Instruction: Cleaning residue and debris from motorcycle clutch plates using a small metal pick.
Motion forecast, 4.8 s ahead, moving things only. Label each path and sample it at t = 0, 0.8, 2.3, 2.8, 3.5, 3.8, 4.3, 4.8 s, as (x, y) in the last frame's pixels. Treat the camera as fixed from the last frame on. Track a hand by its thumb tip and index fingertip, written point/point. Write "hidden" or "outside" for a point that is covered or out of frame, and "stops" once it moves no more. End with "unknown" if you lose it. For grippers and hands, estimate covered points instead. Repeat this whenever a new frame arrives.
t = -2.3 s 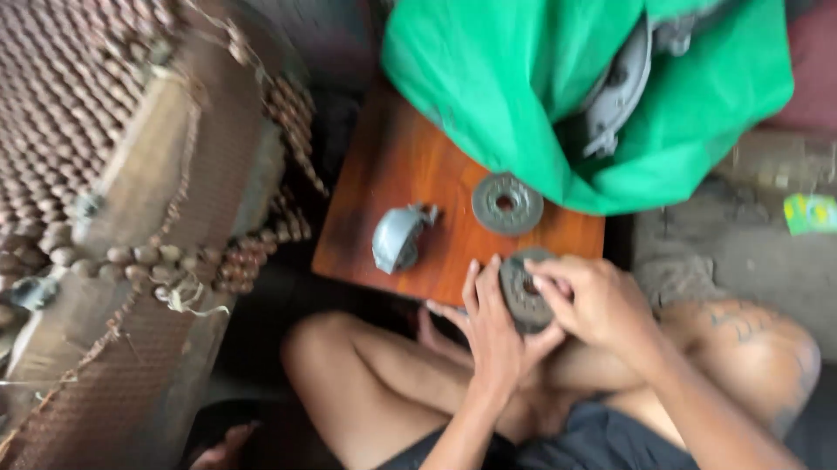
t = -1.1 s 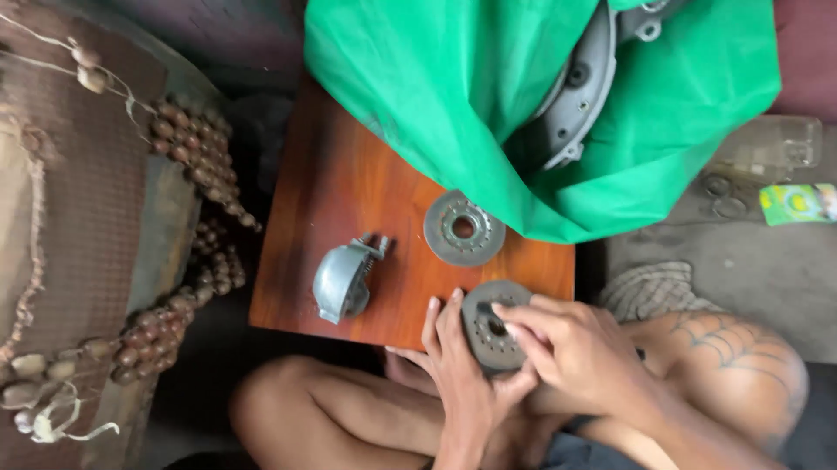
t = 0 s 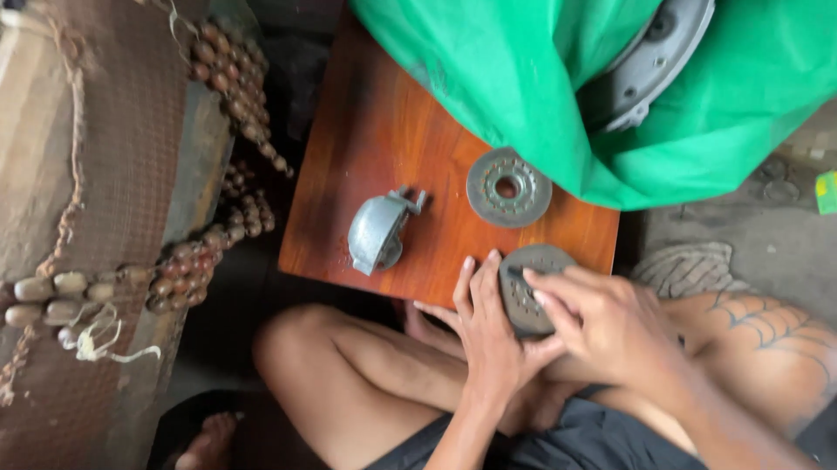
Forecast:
small dark metal pick: (527, 277) (548, 303) (535, 305) (534, 306) (534, 311) (533, 311) (535, 310) (602, 308)
left hand: (572, 331)/(499, 265) (572, 338)/(503, 265) (562, 334)/(505, 265) (561, 332)/(503, 264) (559, 333)/(503, 264) (556, 332)/(502, 266) (564, 329)/(503, 265) (579, 365)/(488, 290)
right hand: (548, 311)/(532, 285) (556, 315)/(531, 294) (545, 326)/(537, 319) (548, 328)/(539, 320) (547, 331)/(542, 327) (548, 331)/(545, 331) (552, 327)/(543, 318) (595, 322)/(588, 294)

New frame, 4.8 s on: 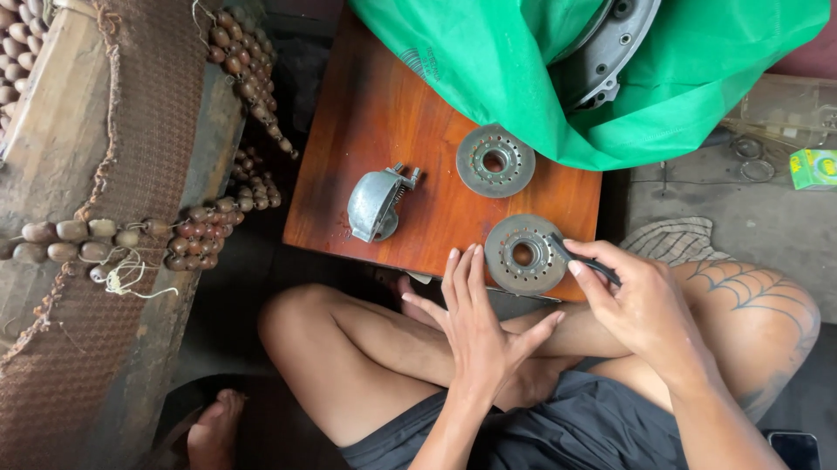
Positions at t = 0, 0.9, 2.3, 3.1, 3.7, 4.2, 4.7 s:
small dark metal pick: (583, 261) (549, 248) (576, 263) (563, 271) (552, 264) stops
left hand: (564, 315)/(478, 248) (558, 287)/(499, 218) (559, 290)/(501, 218) (522, 285)/(495, 212) (523, 279)/(495, 210) stops
right hand: (577, 274)/(570, 250) (567, 261)/(554, 247) (574, 276)/(560, 255) (569, 282)/(556, 276) (566, 288)/(553, 282) stops

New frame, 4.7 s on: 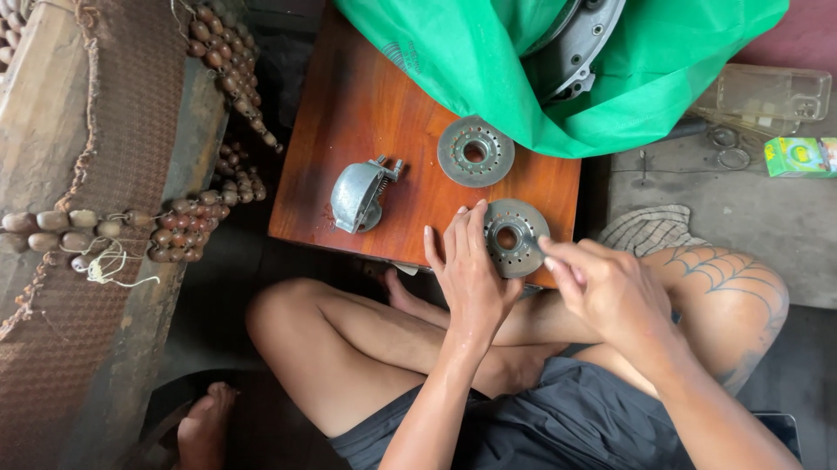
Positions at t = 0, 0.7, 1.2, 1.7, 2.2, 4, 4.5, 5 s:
small dark metal pick: (544, 249) (539, 253) (542, 265) (549, 258) (532, 250) (559, 303) (567, 302) (552, 292)
round perforated metal clutch plate: (510, 238) (512, 234) (511, 246) (512, 236) (510, 234) (549, 244) stops
left hand: (517, 263)/(483, 200) (519, 268)/(481, 198) (514, 287)/(481, 214) (512, 269)/(482, 201) (510, 272)/(480, 201) unknown
right hand: (554, 276)/(541, 266) (550, 273)/(540, 261) (540, 273)/(531, 257) (550, 271)/(540, 261) (542, 268)/(531, 253) (564, 315)/(556, 290) (568, 316)/(563, 289) (559, 305)/(549, 272)

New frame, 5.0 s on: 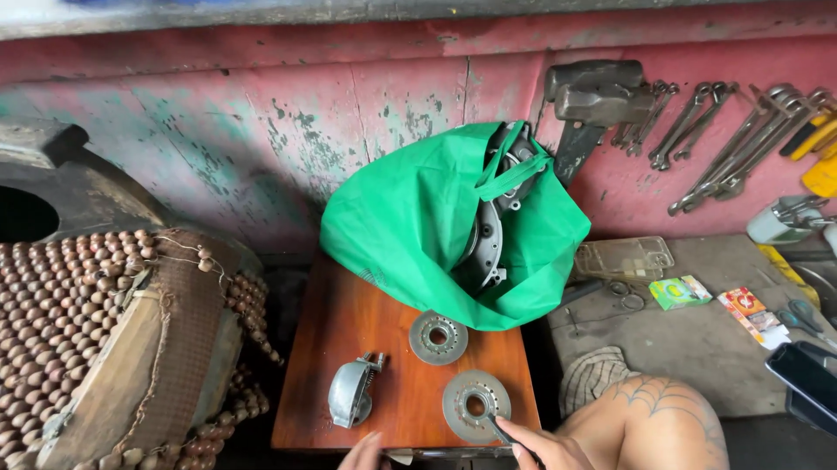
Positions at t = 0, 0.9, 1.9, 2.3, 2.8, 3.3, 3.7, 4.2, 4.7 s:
small dark metal pick: (513, 441) (482, 412) (488, 416) (479, 418) (464, 411) (458, 410) (458, 406) (467, 415) (465, 403)
round perforated metal clutch plate: (476, 406) (467, 398) (461, 394) (454, 404) (439, 400) (423, 394) (421, 396) (419, 400) (425, 404)
left hand: (378, 440)/(380, 436) (482, 432)/(438, 380) (471, 421)/(429, 371) (468, 428)/(426, 379) (467, 424)/(421, 376) (463, 415)/(415, 374) (460, 410)/(415, 374) (458, 415)/(411, 373) (446, 419)/(410, 375)
right hand: (522, 453)/(504, 421) (507, 438)/(485, 410) (513, 437)/(489, 411) (501, 433)/(477, 414) (487, 430)/(463, 406) (482, 432)/(463, 408) (481, 428)/(463, 403) (490, 439)/(473, 412) (487, 422)/(466, 399)

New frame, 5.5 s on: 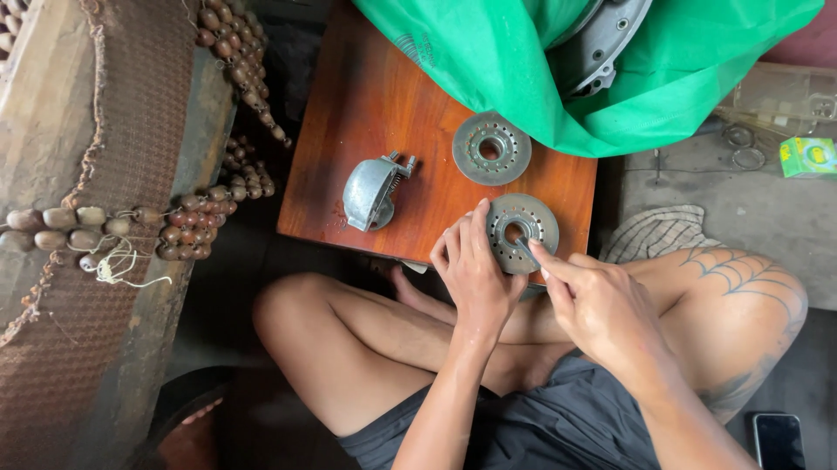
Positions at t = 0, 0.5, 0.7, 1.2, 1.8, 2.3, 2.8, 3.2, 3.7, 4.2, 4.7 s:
small dark metal pick: (528, 256) (526, 246) (518, 239) (525, 247) (527, 254) (526, 241) (528, 245) (522, 239) (530, 247) stops
left hand: (516, 246)/(485, 198) (529, 253)/(474, 206) (514, 247)/(481, 197) (528, 233)/(483, 199) (528, 239)/(483, 196) (518, 243)/(478, 197) (529, 233)/(478, 199) (521, 234)/(480, 198) (535, 242)/(483, 204) (541, 256)/(495, 203) (534, 259)/(495, 201)
right hand: (556, 280)/(529, 251) (545, 271)/(525, 242) (540, 263)/(517, 229) (543, 270)/(524, 237) (542, 280)/(526, 247) (544, 268)/(527, 237) (551, 268)/(530, 238) (546, 265)/(524, 239) (549, 278)/(531, 260) (559, 279)/(536, 251) (553, 274)/(532, 253)

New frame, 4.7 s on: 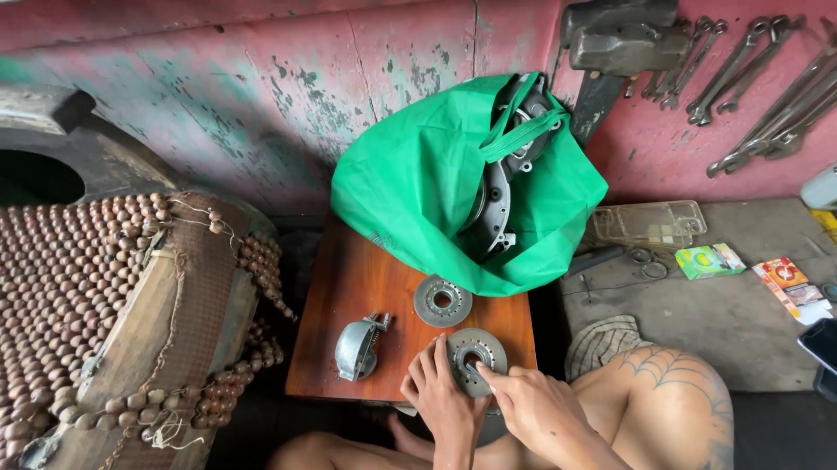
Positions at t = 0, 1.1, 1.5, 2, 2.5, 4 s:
small dark metal pick: (477, 373) (467, 359) (459, 360) (466, 363) (476, 366) (472, 357)
left hand: (490, 381)/(443, 337) (471, 362)/(437, 328) (465, 358)/(432, 327) (475, 360)/(433, 328) (477, 360)/(432, 327) (486, 366)/(437, 330)
right hand: (502, 392)/(484, 376) (485, 386)/(475, 383) (480, 387)/(466, 378) (491, 384)/(468, 366) (499, 384)/(481, 374) (491, 378)/(477, 368)

